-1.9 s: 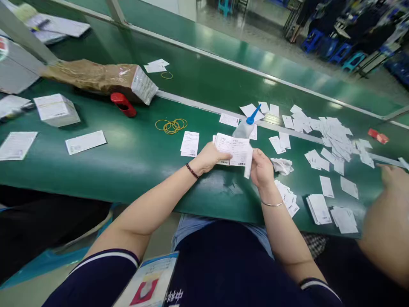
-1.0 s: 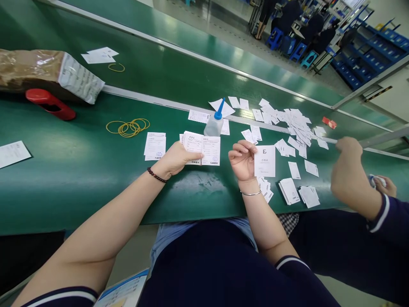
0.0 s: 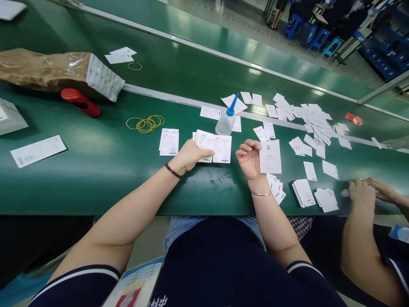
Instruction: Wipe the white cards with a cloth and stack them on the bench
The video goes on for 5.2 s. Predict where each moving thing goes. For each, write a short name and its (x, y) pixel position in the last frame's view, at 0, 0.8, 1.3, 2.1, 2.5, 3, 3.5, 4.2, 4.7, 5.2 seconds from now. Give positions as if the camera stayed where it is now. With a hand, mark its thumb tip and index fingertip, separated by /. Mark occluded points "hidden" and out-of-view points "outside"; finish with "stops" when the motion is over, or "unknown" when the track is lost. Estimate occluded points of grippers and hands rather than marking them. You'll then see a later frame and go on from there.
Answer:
white card: (270, 157) (240, 150) (238, 150) (235, 152) (239, 143) hidden hidden hidden hidden hidden
white card: hidden hidden hidden hidden (220, 147) (230, 149) (232, 151) stops
left hand: (220, 154)/(215, 141) (219, 154)/(214, 141) (218, 153)/(213, 141) (212, 152)/(210, 141) (215, 151)/(211, 140) (208, 139)/(215, 141) (212, 141)/(217, 139) (214, 142)/(217, 139) stops
right hand: (257, 140)/(258, 150) (249, 136)/(250, 147) (248, 138)/(249, 148) (243, 145)/(246, 151) (247, 141)/(249, 139) (234, 143)/(237, 139) (236, 146)/(240, 142) stops

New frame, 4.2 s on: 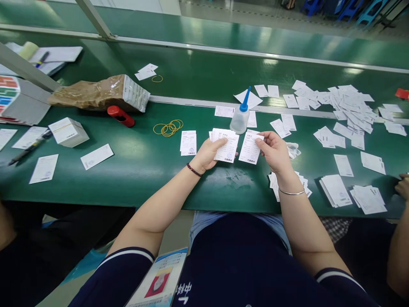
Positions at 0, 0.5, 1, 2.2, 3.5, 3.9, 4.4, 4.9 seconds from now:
stack of white cards: (224, 145) (224, 145) (224, 145) (226, 146) (222, 144) (222, 144) (221, 144) (213, 138)
white card: hidden hidden hidden hidden (265, 143) (265, 146) (256, 149) (255, 151)
white card: hidden hidden hidden hidden hidden hidden (230, 151) (242, 147)
left hand: (229, 139)/(231, 136) (229, 140)/(231, 138) (230, 140)/(231, 137) (231, 140)/(233, 137) (223, 135)/(230, 138) (225, 134)/(230, 137) (233, 141)/(230, 137) (216, 123)/(221, 130)
right hand: (255, 139)/(257, 137) (255, 138)/(257, 137) (254, 139)/(256, 138) (252, 141)/(254, 138) (265, 137)/(267, 135) (262, 138)/(264, 138) (255, 140)/(262, 135) (256, 155)/(256, 160)

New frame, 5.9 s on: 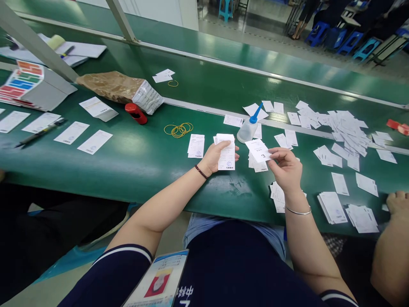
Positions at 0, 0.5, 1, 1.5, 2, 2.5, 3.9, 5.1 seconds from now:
stack of white cards: (225, 152) (234, 155) stops
white card: (258, 151) (262, 151) (260, 155) (252, 189) (245, 200) stops
crumpled white cloth: (296, 163) (296, 163) (296, 163) (283, 161) (258, 195) (249, 192) (255, 193) hidden
left hand: (231, 142)/(234, 142) (241, 153)/(238, 145) (245, 152)/(237, 137) (252, 191)/(247, 174) (243, 221)/(248, 212) (242, 218)/(247, 213) stops
right hand: (268, 160)/(270, 158) (272, 164)/(273, 164) (271, 168)/(269, 170) (283, 161)/(280, 158) (260, 190)/(256, 190) (251, 191)/(246, 194) (256, 192)/(252, 191) (254, 193)/(247, 198)

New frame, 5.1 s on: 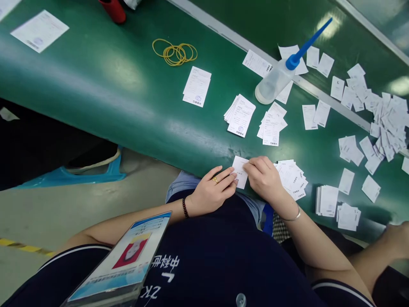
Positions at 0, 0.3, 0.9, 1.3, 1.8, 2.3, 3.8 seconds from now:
white card: (240, 171) (239, 171) (239, 172) (240, 185) (233, 148) (246, 140) hidden
left hand: (229, 188)/(236, 185) (229, 188)/(237, 185) (229, 189)/(239, 187) (225, 187)/(233, 190) (227, 151)/(217, 144) (248, 155)/(238, 150) outside
right hand: (253, 168)/(243, 171) (253, 167)/(244, 170) (250, 164)/(243, 168) (271, 162)/(267, 160) (259, 162)/(261, 148) (253, 157)/(259, 145) (246, 167)/(241, 166)

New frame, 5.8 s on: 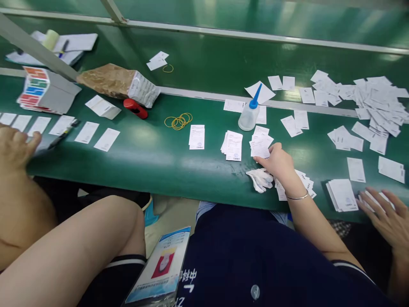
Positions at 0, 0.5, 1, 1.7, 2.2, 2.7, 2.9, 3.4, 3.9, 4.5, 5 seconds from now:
white card: (260, 148) (274, 144) (305, 154) (246, 151) (239, 169) (238, 178) (239, 179) (237, 178) (234, 182) (235, 173) (230, 185)
crumpled white cloth: (260, 179) (260, 179) (260, 179) (259, 181) (250, 175) (244, 171) (243, 170) (238, 170) (234, 170) hidden hidden
right hand: (255, 157)/(269, 151) (271, 154)/(275, 150) (289, 154)/(281, 161) (265, 165)/(257, 170) (253, 178)/(249, 176) (246, 170)/(242, 169) (244, 168)/(241, 170) (241, 178)/(239, 180) (238, 173)/(235, 176) (235, 181)/(232, 182) (235, 176)/(234, 176)

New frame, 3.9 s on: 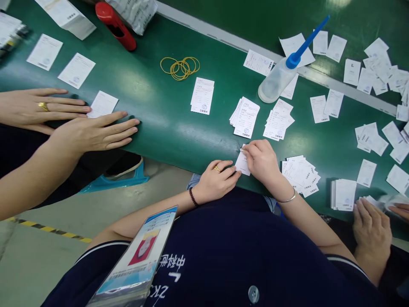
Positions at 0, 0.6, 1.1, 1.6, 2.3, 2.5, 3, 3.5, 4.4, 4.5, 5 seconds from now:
white card: (243, 163) (251, 154) (243, 164) (242, 162) (245, 159) (246, 161) (246, 161) (250, 161) (250, 161) (251, 161) (253, 160)
crumpled white cloth: (242, 149) hidden hidden hidden hidden hidden (249, 153) (261, 147) (263, 150) (263, 151) (260, 158)
left hand: (235, 182)/(244, 178) (236, 182)/(242, 179) (237, 181)/(239, 174) (234, 178)/(238, 175) (233, 177)/(239, 174) (234, 176)/(240, 174) (234, 176)/(240, 174) (244, 185)/(251, 165) (238, 177)/(239, 154) (233, 184)/(235, 161) (239, 185)/(247, 175)
right hand: (247, 154)/(242, 157) (241, 161)/(237, 162) (243, 157)/(242, 156) (246, 155)/(243, 155) (246, 161)/(241, 163) (254, 151)/(248, 153) (255, 155)/(248, 157) (268, 148)/(265, 147) (269, 151)/(265, 151) (268, 151)/(264, 151) (266, 160)/(261, 159)

